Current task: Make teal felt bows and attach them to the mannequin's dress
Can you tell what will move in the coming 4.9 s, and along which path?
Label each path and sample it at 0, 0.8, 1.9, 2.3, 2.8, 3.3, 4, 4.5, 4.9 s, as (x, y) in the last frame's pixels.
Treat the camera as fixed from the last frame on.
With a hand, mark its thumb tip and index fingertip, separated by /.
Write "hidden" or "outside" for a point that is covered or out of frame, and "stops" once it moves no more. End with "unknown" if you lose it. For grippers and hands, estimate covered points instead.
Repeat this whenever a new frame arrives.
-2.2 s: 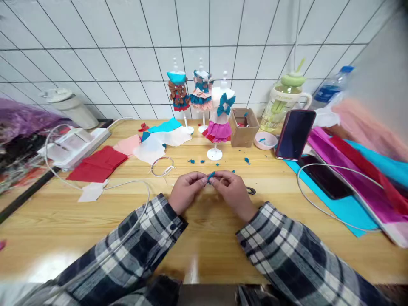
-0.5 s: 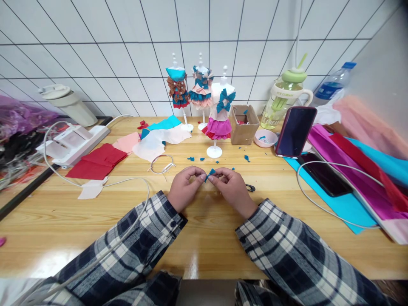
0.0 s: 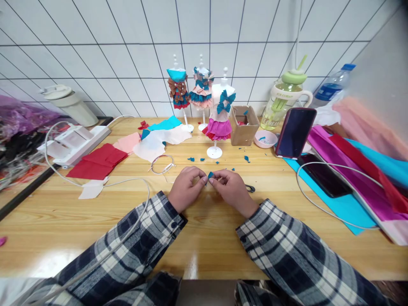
small teal felt bow: (210, 176) (209, 175) (209, 181) (211, 178) (211, 175) (211, 175) (210, 182) (210, 192) (212, 188)
left hand: (208, 177)/(206, 181) (208, 177)/(207, 181) (210, 178)/(212, 176) (210, 175)/(209, 178) (212, 182)/(211, 183) (208, 178)/(206, 180) (211, 183)/(209, 185) (209, 191)/(211, 192) (211, 190)/(209, 192)
right hand: (210, 180)/(210, 180) (234, 163)/(231, 157) (212, 180)/(212, 181) (214, 175)/(215, 176) (215, 174)/(213, 172) (217, 177)/(216, 179) (213, 180)/(213, 182) (210, 185)/(209, 185) (207, 198)/(202, 178)

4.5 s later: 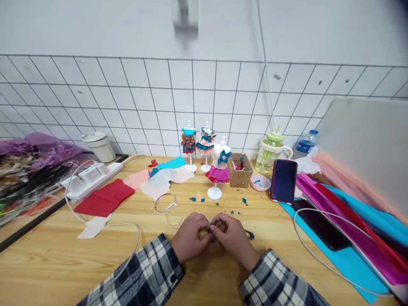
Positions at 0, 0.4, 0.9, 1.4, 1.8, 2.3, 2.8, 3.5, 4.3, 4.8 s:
small teal felt bow: (212, 236) (215, 232) (213, 243) (211, 230) (212, 222) (208, 218) (209, 218) (212, 222) (212, 223) (212, 219)
black thread snips: (249, 235) (249, 235) (243, 231) (236, 229) (231, 226) (226, 214) (213, 222) (214, 223) (215, 223) (218, 218)
left hand: (211, 235)/(213, 236) (213, 234)/(211, 236) (217, 241)/(215, 243) (217, 234)/(215, 226) (210, 223)/(211, 224) (209, 219)/(209, 221) (211, 219)/(209, 220) (214, 222)/(212, 224) (214, 223)/(213, 225) (213, 222)/(215, 220)
right hand: (213, 228)/(211, 228) (210, 243)/(205, 220) (216, 239)/(216, 237) (217, 228)/(216, 227) (227, 216)/(229, 218) (225, 218)/(225, 221) (216, 225)/(218, 234) (215, 226)/(216, 233) (216, 225)/(218, 234) (221, 218)/(220, 230)

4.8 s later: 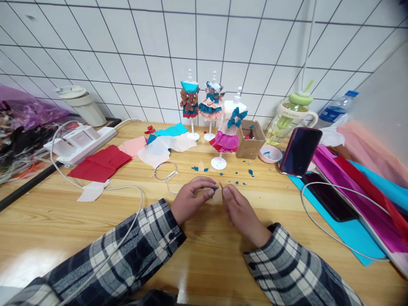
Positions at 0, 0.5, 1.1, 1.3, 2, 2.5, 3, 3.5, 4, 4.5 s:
small teal felt bow: (214, 189) (220, 216) (218, 195) (215, 194) (217, 195) (217, 195) (213, 188) stops
black thread snips: (222, 189) (226, 197) (238, 190) (236, 190) (235, 191) (234, 193) (218, 194) (219, 195) (219, 195) (220, 190)
left hand: (215, 192)/(218, 190) (221, 225)/(216, 178) (219, 199)/(220, 198) (216, 196)/(216, 195) (215, 197)/(216, 198) (216, 196)/(216, 196) (212, 189)/(211, 190) (214, 192)/(214, 193) (214, 193)/(215, 193) (215, 192)/(215, 190)
right hand: (224, 189)/(223, 199) (220, 205)/(219, 205) (222, 193)/(223, 190) (220, 195)/(220, 185) (220, 196)/(219, 194) (219, 195)/(220, 192) (218, 196)/(220, 203) (216, 197)/(218, 204) (217, 197)/(218, 204) (221, 192)/(221, 201)

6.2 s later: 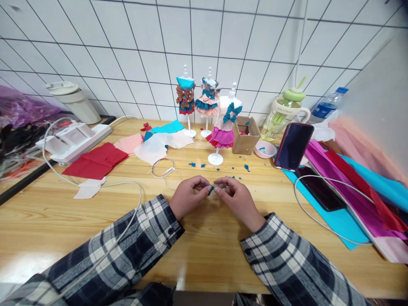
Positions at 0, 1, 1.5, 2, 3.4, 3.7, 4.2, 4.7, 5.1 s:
left hand: (212, 187)/(211, 190) (214, 189)/(212, 193) (211, 187)/(210, 188) (213, 191)/(211, 191) (212, 188)/(213, 182) (213, 187)/(211, 197) (215, 189)/(212, 193) (218, 197)/(214, 190) (219, 197)/(216, 187)
right hand: (215, 190)/(215, 185) (215, 191)/(214, 189) (217, 191)/(216, 191) (219, 189)/(215, 190) (221, 187)/(220, 187) (219, 195)/(215, 197) (216, 191)/(217, 193) stops

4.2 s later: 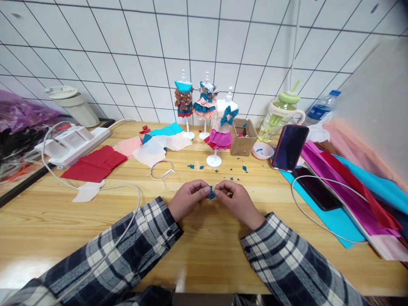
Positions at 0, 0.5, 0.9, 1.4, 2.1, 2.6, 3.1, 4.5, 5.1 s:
small teal felt bow: (211, 193) (212, 190) (211, 190) (212, 192) (212, 189) (211, 201) (201, 182) stops
thin roll of double-sided tape: (162, 170) (162, 170) (162, 170) (162, 170) (162, 170) (165, 168) (200, 173) (201, 186) (207, 186)
left hand: (213, 190)/(211, 194) (216, 198)/(212, 191) (217, 199)/(214, 189) (216, 195)/(211, 197) (216, 196)/(214, 193) (170, 174)/(163, 173) (198, 184)/(199, 183) (207, 195)/(210, 192) (206, 198)/(211, 200)
right hand: (215, 192)/(216, 195) (217, 189)/(217, 191) (217, 189)/(217, 192) (218, 189)/(217, 191) (215, 190)/(215, 191) (215, 198)/(213, 197) (219, 188)/(211, 188) (217, 197)/(214, 192) (217, 193)/(215, 194)

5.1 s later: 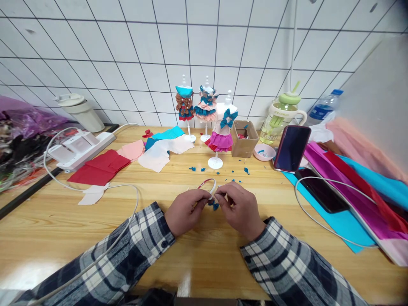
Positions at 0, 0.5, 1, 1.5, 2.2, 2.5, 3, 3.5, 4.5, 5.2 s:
black thread snips: hidden hidden (230, 178) (214, 193) (236, 200) (227, 196) (213, 195) (211, 197) (218, 193) (218, 199)
thin roll of double-sided tape: (207, 189) (204, 193) (200, 184) (203, 186) (199, 184) (199, 183) (201, 184) (199, 183) (187, 180) hidden
left hand: (207, 200)/(213, 203) (200, 189)/(198, 195) (193, 185)/(196, 191) (198, 192)/(202, 194) (196, 186)/(199, 191) (195, 187)/(199, 190) (199, 193)/(203, 195) (201, 198)/(205, 199) (191, 187)/(187, 190) (184, 173)/(185, 169)
right hand: (218, 195)/(216, 196) (223, 188)/(221, 179) (231, 183)/(231, 182) (218, 193)/(213, 203) (238, 175)/(226, 193) (222, 185)/(218, 180) (216, 195)/(212, 203) (213, 198)/(211, 208) (214, 195)/(215, 198) (217, 207)/(214, 193)

